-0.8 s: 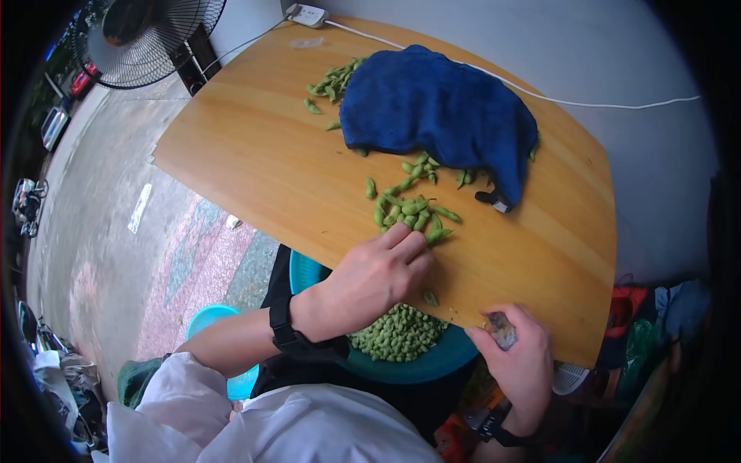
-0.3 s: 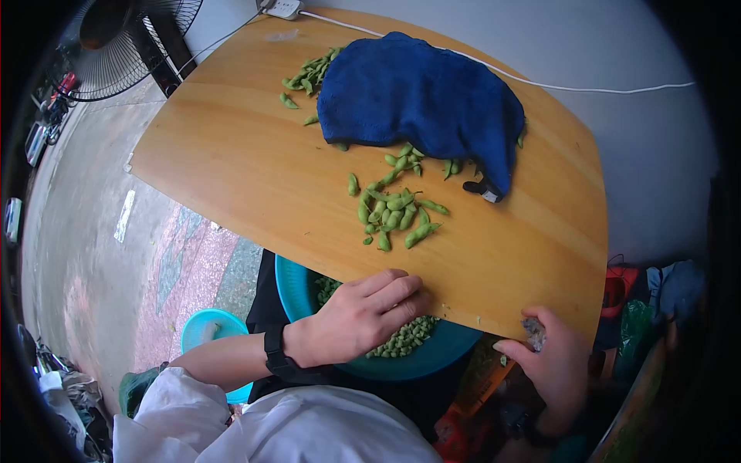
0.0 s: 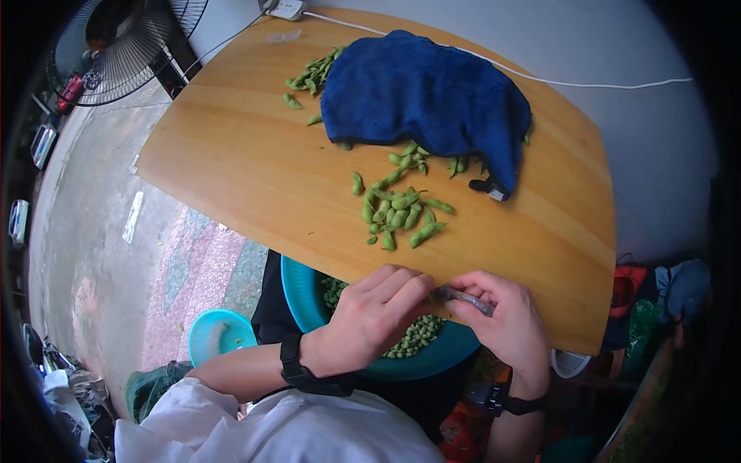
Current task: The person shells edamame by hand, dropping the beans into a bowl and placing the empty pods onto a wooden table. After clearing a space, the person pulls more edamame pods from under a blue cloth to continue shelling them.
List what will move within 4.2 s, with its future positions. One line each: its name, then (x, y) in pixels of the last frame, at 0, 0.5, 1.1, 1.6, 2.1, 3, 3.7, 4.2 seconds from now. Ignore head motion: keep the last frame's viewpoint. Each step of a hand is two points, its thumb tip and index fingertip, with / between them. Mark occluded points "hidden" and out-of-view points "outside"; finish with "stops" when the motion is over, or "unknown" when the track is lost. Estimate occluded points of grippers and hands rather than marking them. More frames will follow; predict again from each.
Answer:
small metal blade: (465, 299) (460, 291) (459, 288) (460, 284) (464, 301) (461, 288) (505, 308) (463, 273)
left hand: (422, 309)/(427, 287) (420, 311)/(428, 291) (420, 309)/(427, 290) (421, 309)/(432, 290) (421, 311)/(430, 291) (415, 300)/(420, 281) (402, 283)/(423, 261) (421, 288)/(426, 264)
right hand: (452, 302)/(457, 286) (449, 294)/(455, 286) (446, 293)/(456, 288) (447, 296)/(460, 288) (444, 304)/(456, 297) (436, 291)/(442, 285) (496, 311)/(497, 294) (447, 275)/(451, 264)

